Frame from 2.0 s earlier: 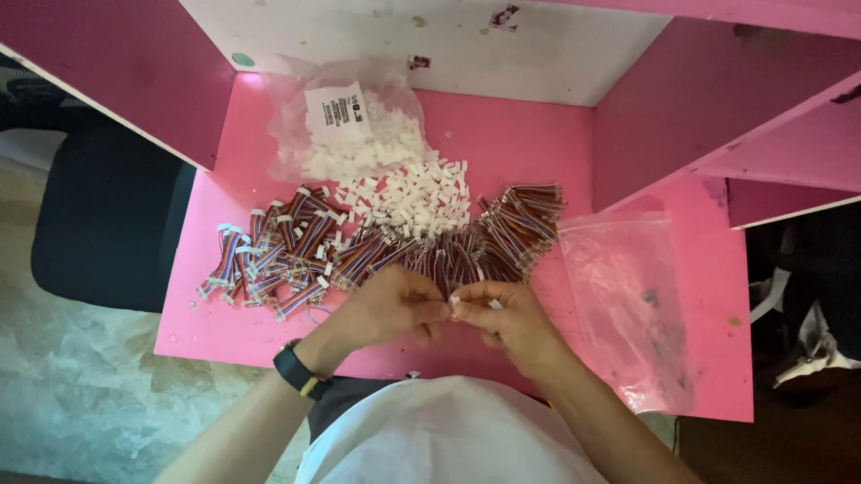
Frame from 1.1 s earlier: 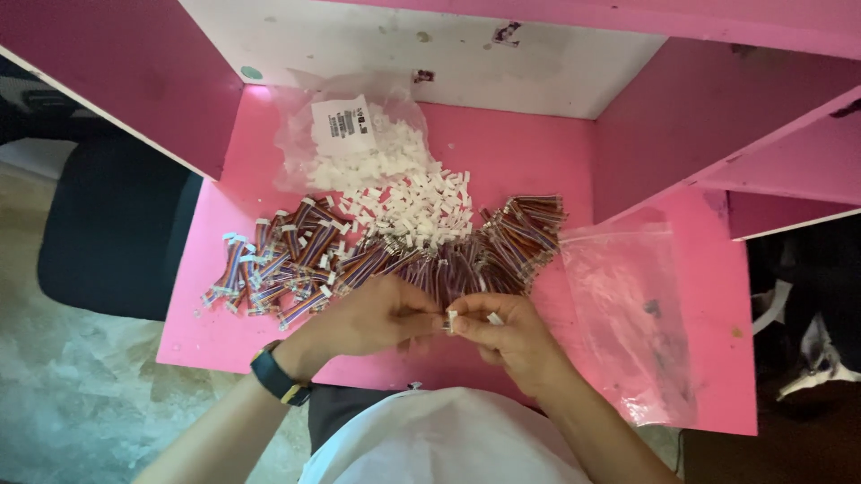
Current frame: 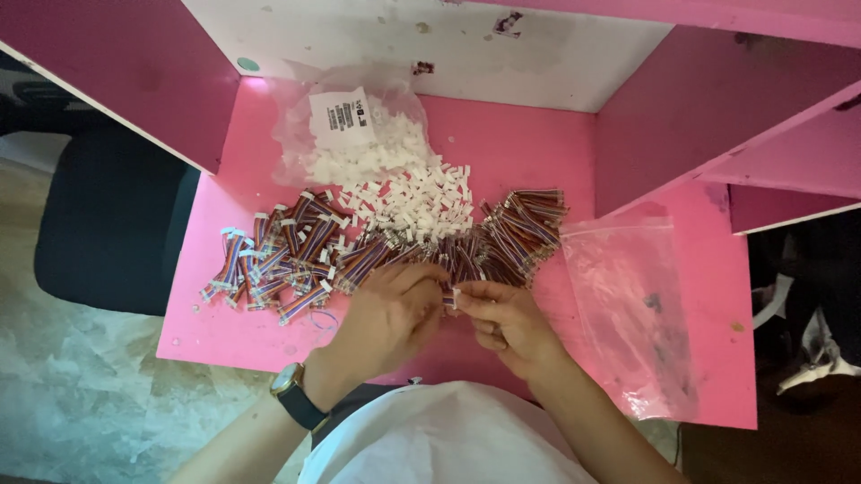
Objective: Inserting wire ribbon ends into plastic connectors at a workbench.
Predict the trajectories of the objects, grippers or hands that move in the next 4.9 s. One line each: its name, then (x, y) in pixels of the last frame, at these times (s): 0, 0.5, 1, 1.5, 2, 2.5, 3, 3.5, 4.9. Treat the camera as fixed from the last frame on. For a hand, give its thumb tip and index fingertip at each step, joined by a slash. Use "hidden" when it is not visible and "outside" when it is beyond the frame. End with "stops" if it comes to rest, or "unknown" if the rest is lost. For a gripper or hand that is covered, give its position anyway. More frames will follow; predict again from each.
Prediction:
striped wire ribbon: (445, 298) (444, 301) (441, 307) (360, 263) hidden hidden hidden hidden hidden
small white plastic connector: (456, 297) (452, 300) (449, 305) (370, 259) hidden hidden hidden hidden hidden
striped wire ribbon: hidden hidden hidden hidden hidden (371, 251) (410, 241) (415, 238) (431, 255)
left hand: (441, 306)/(444, 297) (436, 315)/(436, 312) (434, 316)/(439, 310) (358, 271)/(364, 268) (350, 285)/(345, 279) (382, 282)/(378, 269) (394, 250)/(393, 240) (403, 255)/(403, 239) (432, 279)/(449, 282)
right hand: (457, 299)/(453, 292) (451, 304)/(448, 293) (448, 308)/(449, 297) (487, 307)/(480, 308) (477, 301)/(485, 279) (485, 294)/(487, 287) (496, 259)/(498, 278) (538, 248)/(539, 269) (438, 294)/(442, 310)

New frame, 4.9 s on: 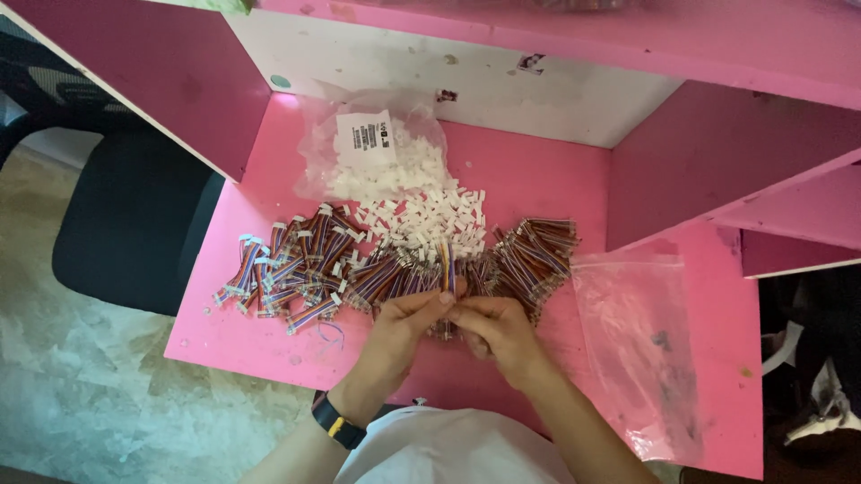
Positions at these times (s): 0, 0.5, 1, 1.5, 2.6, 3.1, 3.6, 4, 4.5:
striped wire ribbon: (447, 276) (439, 315) (447, 347) (426, 331) (405, 355) (403, 346) (402, 344) (433, 328) (431, 317)
small white plastic connector: hidden hidden hidden (451, 293) (457, 328) (457, 327) (456, 325) (455, 320) (453, 303)
handful of white connectors: hidden hidden hidden (494, 315) (499, 344) (496, 342) (498, 342) (494, 327) (490, 309)
left hand: (447, 299)/(462, 303) (440, 300)/(454, 300) (466, 327)/(465, 346) (444, 306)/(452, 316) (438, 343)/(444, 349) (436, 339)/(440, 347) (436, 337)/(438, 346) (438, 333)/(439, 334) (443, 311)/(452, 327)
right hand: (451, 314)/(454, 330) (477, 312)/(475, 330) (459, 297)/(456, 310) (483, 297)/(464, 279) (468, 327)/(454, 317) (469, 327)/(454, 315) (469, 327)/(454, 315) (466, 321)/(455, 312) (456, 309)/(454, 298)

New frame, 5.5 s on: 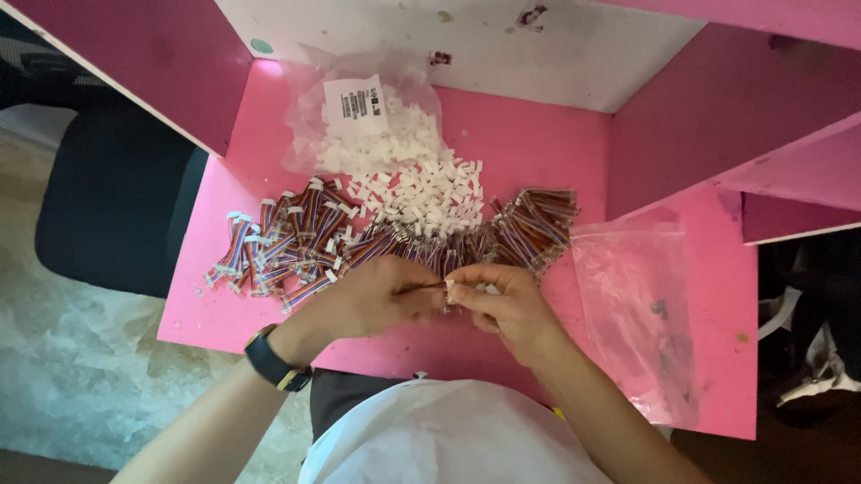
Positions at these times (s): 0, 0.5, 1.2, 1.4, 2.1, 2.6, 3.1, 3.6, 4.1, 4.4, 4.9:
striped wire ribbon: (425, 286) (424, 283) (303, 202) stops
striped wire ribbon: hidden hidden hidden (466, 293) (462, 269) (453, 275) (452, 277) (456, 322) (455, 335) (448, 310) (434, 328)
handful of white connectors: (490, 289) hidden hidden hidden (495, 320) (497, 317) (499, 313) hidden hidden hidden hidden
left hand: (429, 304)/(437, 308) (424, 297)/(434, 296) (419, 297)/(406, 301) (428, 295)/(418, 298) (473, 287)/(482, 294) (455, 263)/(470, 275) (450, 273)/(471, 275) (482, 304)/(459, 333) (481, 297)/(473, 323) (470, 286)/(477, 287) (458, 310)/(466, 309)
right hand: (451, 294)/(448, 284) (450, 290)/(447, 281) (462, 313)/(470, 317) (495, 309)/(493, 318) (478, 290)/(477, 311) (466, 308)/(466, 319) (466, 315)/(465, 325) (472, 260)/(472, 294) (462, 285)/(459, 295) (481, 267)/(473, 270) (481, 308)/(464, 288)

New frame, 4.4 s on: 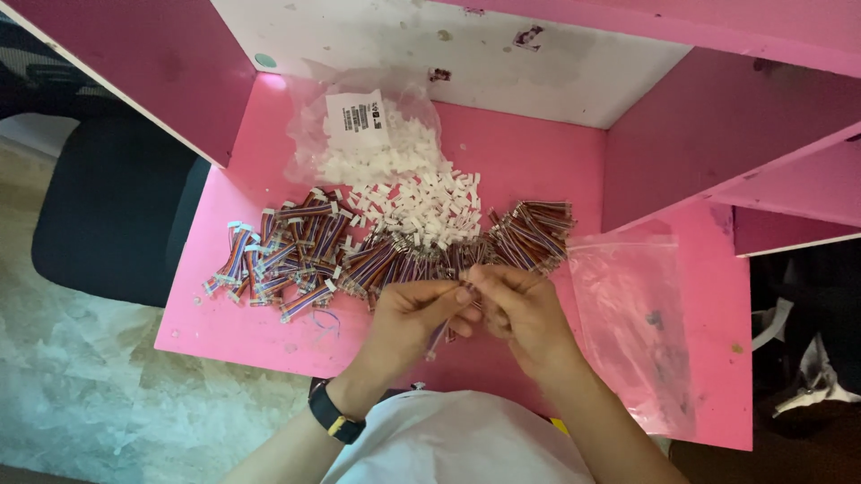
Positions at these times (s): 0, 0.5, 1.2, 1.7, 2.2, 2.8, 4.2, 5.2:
striped wire ribbon: (445, 320) (432, 338) (415, 339) (413, 330) (411, 331) (410, 329) (447, 323) (441, 314)
handful of white connectors: hidden hidden (519, 337) hidden hidden (517, 333) hidden (503, 317)
left hand: (467, 296)/(474, 297) (455, 319)/(462, 319) (447, 330)/(454, 334) (450, 321)/(453, 327) (451, 323)/(454, 330) (449, 319)/(454, 324) (451, 323)/(449, 331) (451, 334)/(454, 335)
right hand: (478, 278)/(469, 280) (477, 318)/(461, 299) (479, 318)/(465, 303) (481, 317)/(465, 296) (481, 316)/(467, 295) (483, 323)/(467, 297) (475, 328)/(466, 309) (463, 325)/(458, 310)

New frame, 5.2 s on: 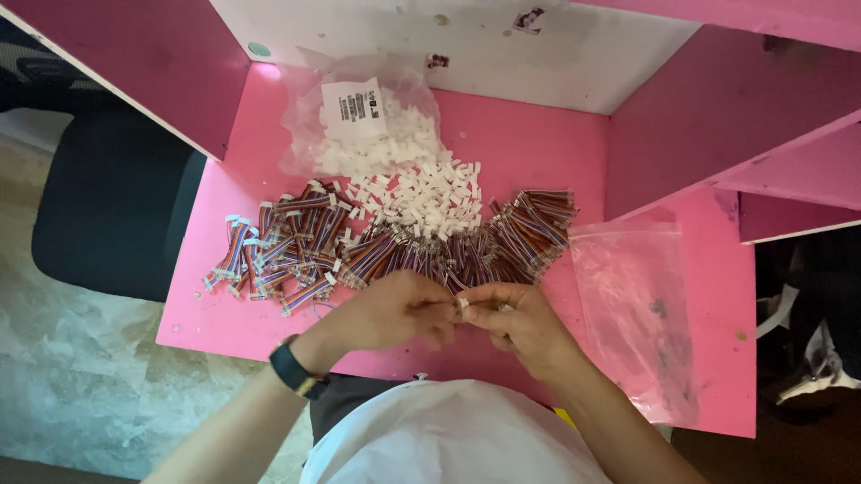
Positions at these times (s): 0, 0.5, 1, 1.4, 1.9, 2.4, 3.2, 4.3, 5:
striped wire ribbon: (441, 307) (435, 303) (434, 298) (456, 285) (455, 282) hidden hidden hidden hidden
small white plastic connector: (463, 305) (457, 306) (454, 305) (469, 285) (464, 285) hidden hidden hidden hidden
striped wire ribbon: hidden hidden hidden hidden hidden (469, 291) (474, 262) (457, 313) (436, 324)
left hand: (451, 327)/(454, 327) (438, 320)/(442, 329) (434, 316)/(438, 315) (454, 292)/(450, 287) (454, 291)/(453, 293) (370, 250)/(365, 225) (483, 277)/(487, 289) (470, 287)/(481, 294) (456, 301)/(467, 301)
right hand: (464, 317)/(459, 302) (456, 320)/(453, 303) (453, 316)/(451, 301) (470, 297)/(466, 280) (465, 296)/(459, 277) (488, 313)/(496, 300) (488, 289)/(479, 293) (485, 262)/(477, 274) (492, 275)/(468, 271)

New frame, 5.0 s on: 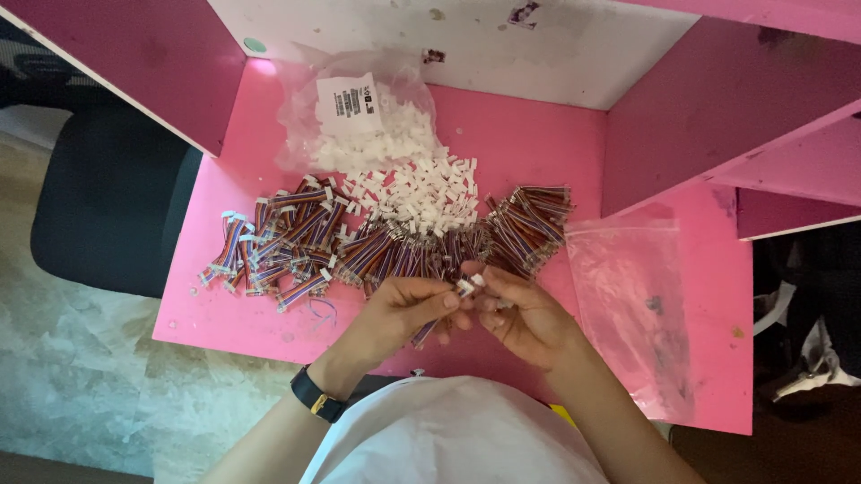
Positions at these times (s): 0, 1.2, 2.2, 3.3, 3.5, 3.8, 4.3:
striped wire ribbon: (433, 321) (412, 325) (412, 317) (414, 326) stops
small white plastic connector: (465, 286) (473, 305) (469, 297) (470, 307) stops
left hand: (453, 299)/(465, 299) (456, 314)/(459, 320) (453, 306)/(454, 317) (456, 321)/(454, 327) stops
right hand: (490, 273)/(466, 269) (491, 304)/(475, 292) (481, 300)/(473, 286) (482, 307)/(472, 298) stops

